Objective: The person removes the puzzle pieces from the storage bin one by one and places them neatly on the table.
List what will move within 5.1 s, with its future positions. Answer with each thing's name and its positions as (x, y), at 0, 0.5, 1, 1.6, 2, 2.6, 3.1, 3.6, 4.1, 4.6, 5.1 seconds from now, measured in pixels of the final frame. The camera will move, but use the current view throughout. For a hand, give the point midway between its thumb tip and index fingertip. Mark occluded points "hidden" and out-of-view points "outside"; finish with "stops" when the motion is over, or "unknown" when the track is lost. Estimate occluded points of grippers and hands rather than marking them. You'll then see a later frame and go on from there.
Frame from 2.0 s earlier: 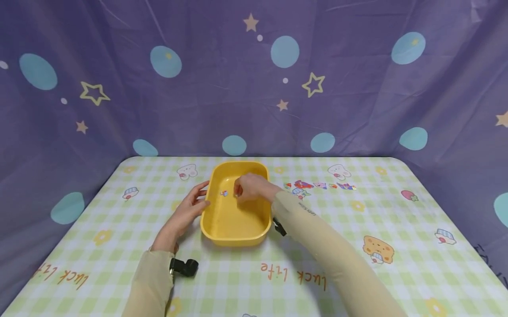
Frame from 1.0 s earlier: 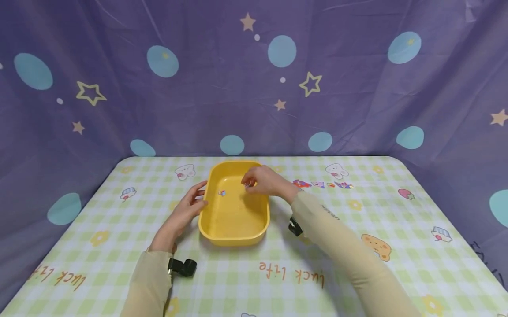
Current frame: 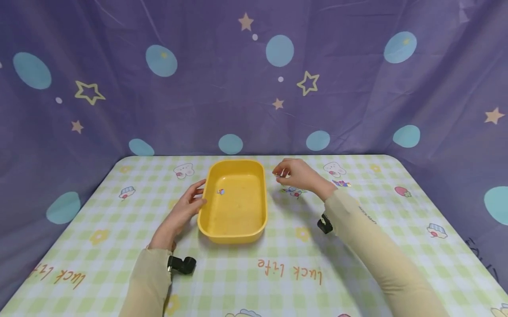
small purple puzzle piece: (275, 176) (291, 179) (304, 185) (311, 189) stops
right hand: (269, 177) (286, 179) (298, 185) (304, 190) (305, 191) (289, 179) (268, 173) (246, 169) (227, 167) (210, 172) (215, 187)

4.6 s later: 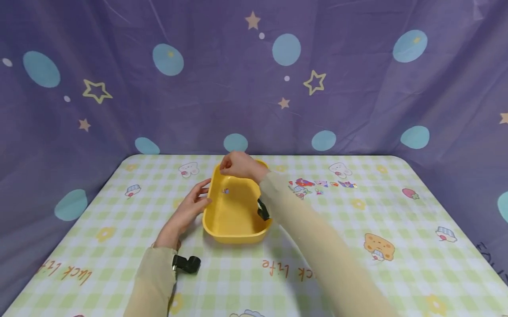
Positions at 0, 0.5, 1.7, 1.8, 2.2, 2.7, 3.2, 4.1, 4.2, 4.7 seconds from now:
small blue and pink puzzle piece: (226, 191) (226, 191) (225, 193) (225, 194) (224, 189) (222, 183) (235, 174) (286, 172) (291, 171) (314, 177)
right hand: (215, 172) (219, 186) (220, 195) (220, 195) (220, 191) (218, 184) (231, 175) (280, 173) (287, 173) (308, 178)

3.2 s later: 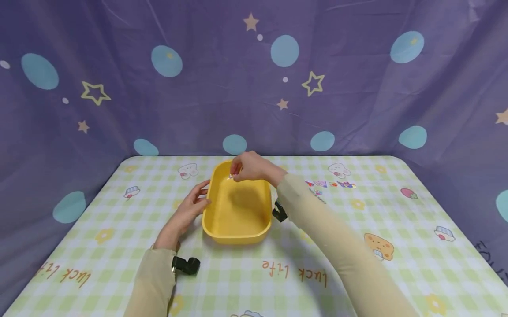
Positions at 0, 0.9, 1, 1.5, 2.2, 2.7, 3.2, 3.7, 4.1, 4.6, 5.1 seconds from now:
small blue and pink puzzle piece: (232, 176) (283, 174) (289, 173) (312, 179) (328, 187) (331, 191) (331, 191) hidden hidden hidden (333, 191)
right hand: (228, 177) (278, 176) (285, 176) (307, 180) (323, 187) (326, 191) (326, 191) (312, 184) (294, 183) (271, 189) (243, 208)

